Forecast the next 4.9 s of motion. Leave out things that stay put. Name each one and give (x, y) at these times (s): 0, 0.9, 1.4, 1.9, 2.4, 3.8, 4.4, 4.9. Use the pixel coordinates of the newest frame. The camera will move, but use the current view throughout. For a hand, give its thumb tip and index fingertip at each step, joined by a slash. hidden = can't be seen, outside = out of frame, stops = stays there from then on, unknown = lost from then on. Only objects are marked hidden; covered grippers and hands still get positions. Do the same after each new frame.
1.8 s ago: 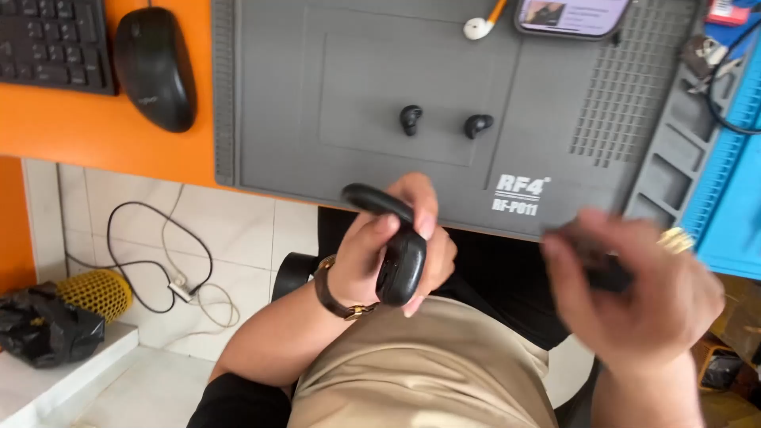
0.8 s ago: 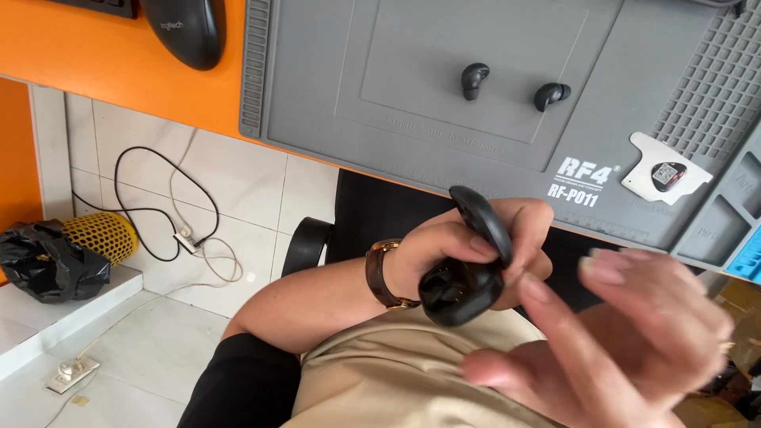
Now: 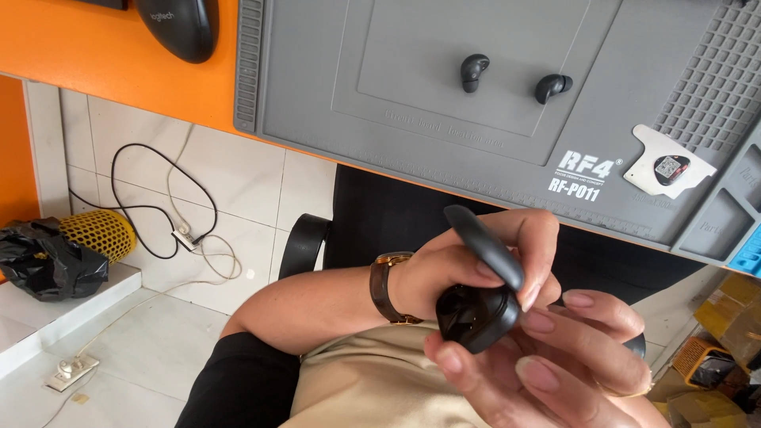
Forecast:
black earbud charging case: (479, 304) (487, 229) (486, 209) (458, 182) (516, 193) (506, 164) (506, 154) (500, 148)
flat metal pry tool with black centre: (668, 165) (668, 165) (668, 165) (672, 165) (700, 182) (710, 214) (620, 147) (618, 166)
left hand: (503, 267)/(519, 289) (484, 189)/(515, 178) (484, 204)/(502, 169) (455, 174)/(479, 137) (527, 190)/(538, 142) (511, 219)/(496, 141) (530, 189)/(512, 140) (531, 183)/(513, 143)
right hand: (444, 309)/(480, 362) (642, 219)/(679, 180) (549, 305)/(533, 243) (665, 178)/(720, 145) (672, 185)/(694, 170) (635, 216)/(656, 211) (577, 132)/(576, 163) (556, 152)/(567, 167)

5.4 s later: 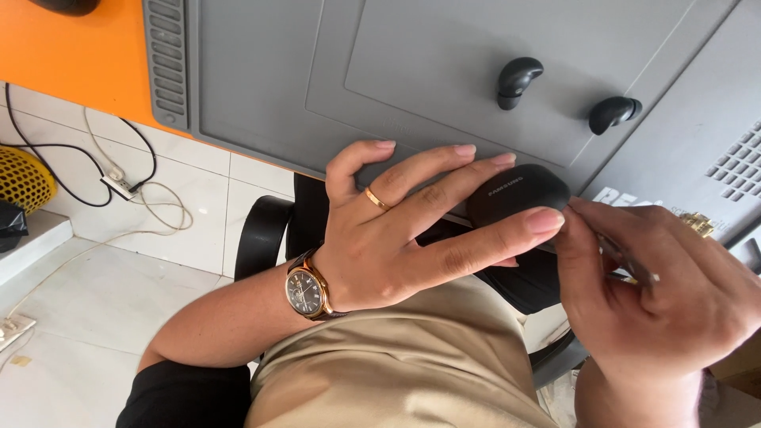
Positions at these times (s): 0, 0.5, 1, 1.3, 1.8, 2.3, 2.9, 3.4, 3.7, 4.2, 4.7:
black earbud charging case: (521, 199) (533, 222) (576, 226) (574, 223) (536, 246) (527, 237) (546, 240) (539, 240) (533, 242) (536, 239) (543, 241)
flat metal pry tool with black centre: (618, 253) (661, 345) (549, 344) (556, 361) (601, 319) (612, 306) (546, 370) (623, 339) (627, 294) (635, 291) (650, 373)
left hand: (541, 235)/(548, 212) (539, 271)/(531, 177) (524, 232)/(561, 204) (512, 235)/(551, 213) (505, 245)/(537, 226) (531, 256)/(516, 255) (513, 258)/(525, 255) (518, 259)/(519, 254) (517, 257)/(516, 262) (524, 249)/(521, 262) (509, 249)/(528, 255)
right hand: (573, 194)/(579, 209) (581, 246)/(612, 229) (566, 241)/(569, 237) (571, 234)/(571, 225) (561, 231)/(574, 209) (566, 250)/(588, 215) (569, 262)/(563, 270) (555, 241)/(575, 230) (547, 244)/(578, 227) (543, 260)/(560, 216) (602, 319)/(603, 313)

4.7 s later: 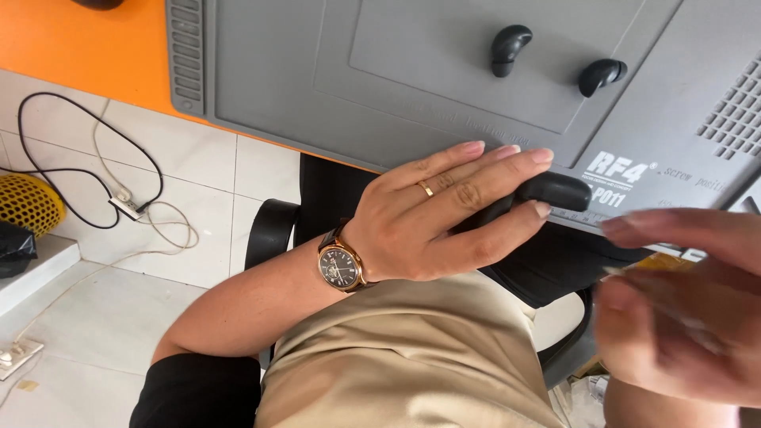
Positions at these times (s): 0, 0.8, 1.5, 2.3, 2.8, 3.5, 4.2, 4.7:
black earbud charging case: (552, 193) (569, 182) (563, 180) (564, 179) (563, 186) (559, 182) (566, 179) (568, 180)
flat metal pry tool with black centre: (666, 303) (652, 213) (647, 229) (598, 224) (638, 198) (620, 205) outside (745, 219)
left hand: (519, 204)/(538, 208) (530, 188)/(554, 196) (532, 190)/(550, 192) (537, 189)/(546, 192) (532, 192)/(548, 195) (528, 191)/(544, 189) (534, 183)/(553, 185) (537, 189)/(552, 186)
right hand: (615, 280)/(615, 275) (626, 188)/(643, 201) (623, 200)/(638, 208) (604, 196)/(612, 199) (607, 197)/(599, 194) (604, 192)/(605, 185) outside/(715, 228) (760, 235)/(735, 207)

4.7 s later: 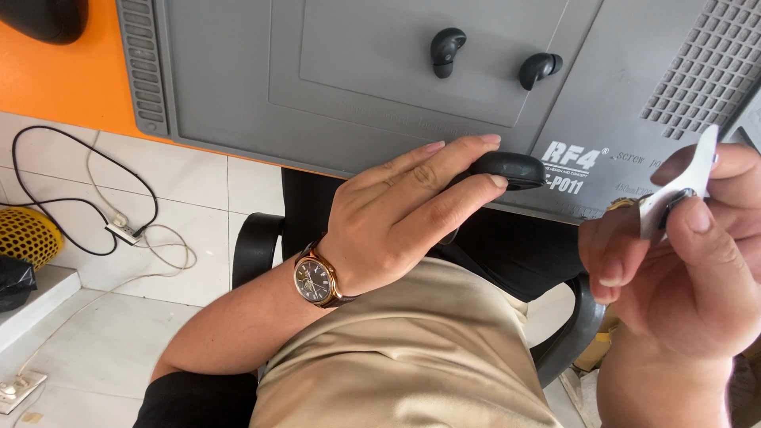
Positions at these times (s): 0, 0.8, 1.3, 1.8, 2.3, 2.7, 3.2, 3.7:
black earbud charging case: (508, 171) (506, 172) (510, 171) (510, 172) (509, 161) (508, 160) (512, 166) (482, 169)
flat metal pry tool with black centre: (678, 196) (659, 221) (544, 232) (534, 235) (519, 219) (579, 196) (663, 208) outside
left hand: (482, 182)/(493, 178) (474, 178)/(494, 180) (487, 186)/(496, 183) (484, 187)/(498, 184) (475, 181)/(502, 171) (476, 174)/(497, 166) (484, 177)/(501, 177) (477, 184)/(472, 175)
right hand: (692, 209)/(670, 185) (673, 259)/(680, 191) (541, 217)/(562, 226) (543, 228)/(556, 231) (538, 188)/(538, 202) (572, 150)/(570, 154) (625, 188)/(627, 188) outside

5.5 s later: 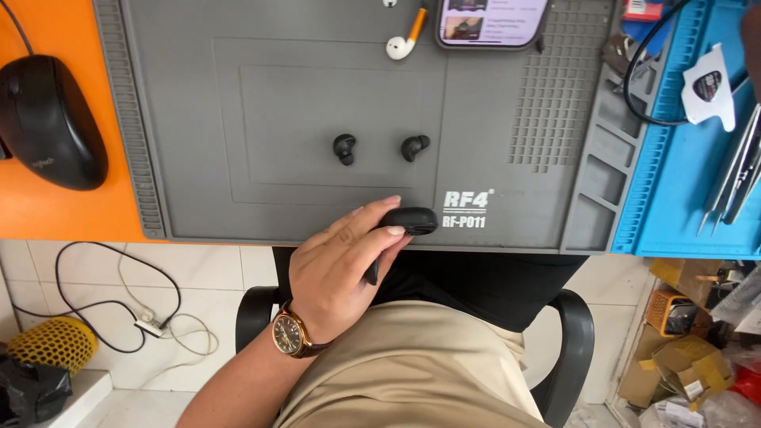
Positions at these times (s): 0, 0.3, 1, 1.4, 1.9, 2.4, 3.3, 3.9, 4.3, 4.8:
black earbud charging case: (407, 224) (404, 225) (390, 219) (388, 216) (383, 219) (386, 218) (380, 225) (382, 225) (378, 228) (393, 221)
small thin razor blade: hidden hidden (441, 227) (433, 223) (422, 225) (411, 219) (407, 232) (418, 218) (426, 216) (452, 236)
left hand: (404, 232)/(393, 229) (396, 233)/(389, 230) (369, 231)/(387, 224) (375, 229)/(384, 228) (369, 229)/(384, 231) (376, 233)/(382, 244) (356, 223)/(377, 205) (354, 221)/(373, 204) (356, 227)/(374, 207) (362, 223)/(386, 203)

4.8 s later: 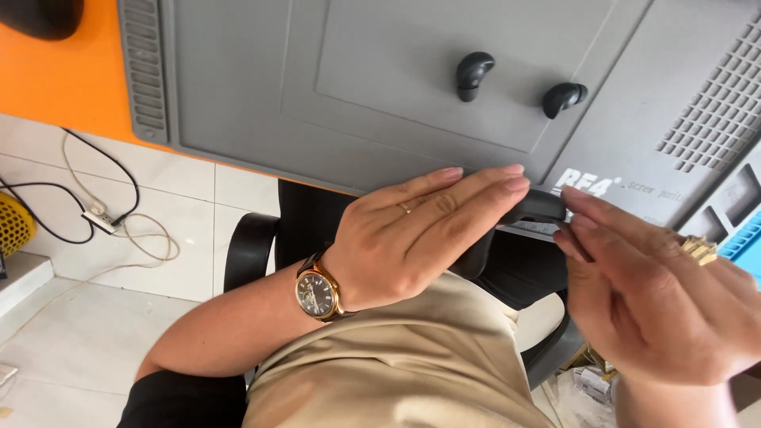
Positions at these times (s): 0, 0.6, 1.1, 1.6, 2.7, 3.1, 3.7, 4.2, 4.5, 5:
black earbud charging case: (523, 212) (531, 210) (518, 209) (504, 206) (512, 213) (512, 219) (512, 226) (510, 231) (511, 232) (533, 219)
small thin razor blade: (573, 240) (548, 239) (535, 232) (523, 206) (533, 213) (536, 207) (545, 195) (552, 193) (553, 190) hidden
left hand: (473, 201)/(516, 183) (480, 197)/(520, 181) (467, 197)/(517, 183) (466, 196)/(507, 178) (470, 191)/(515, 179) (481, 203)/(516, 189) (478, 209)/(514, 197) (483, 211)/(514, 202) (485, 212)/(514, 202) (507, 206)/(525, 189)
right hand: (573, 220)/(580, 230) (573, 217)/(566, 229) (556, 214)/(555, 230) (547, 188)/(552, 209) (559, 194)/(561, 209) (545, 185)/(578, 233) (536, 187)/(563, 214) (532, 192)/(569, 220) (532, 199)/(563, 222) (600, 242)/(635, 268)

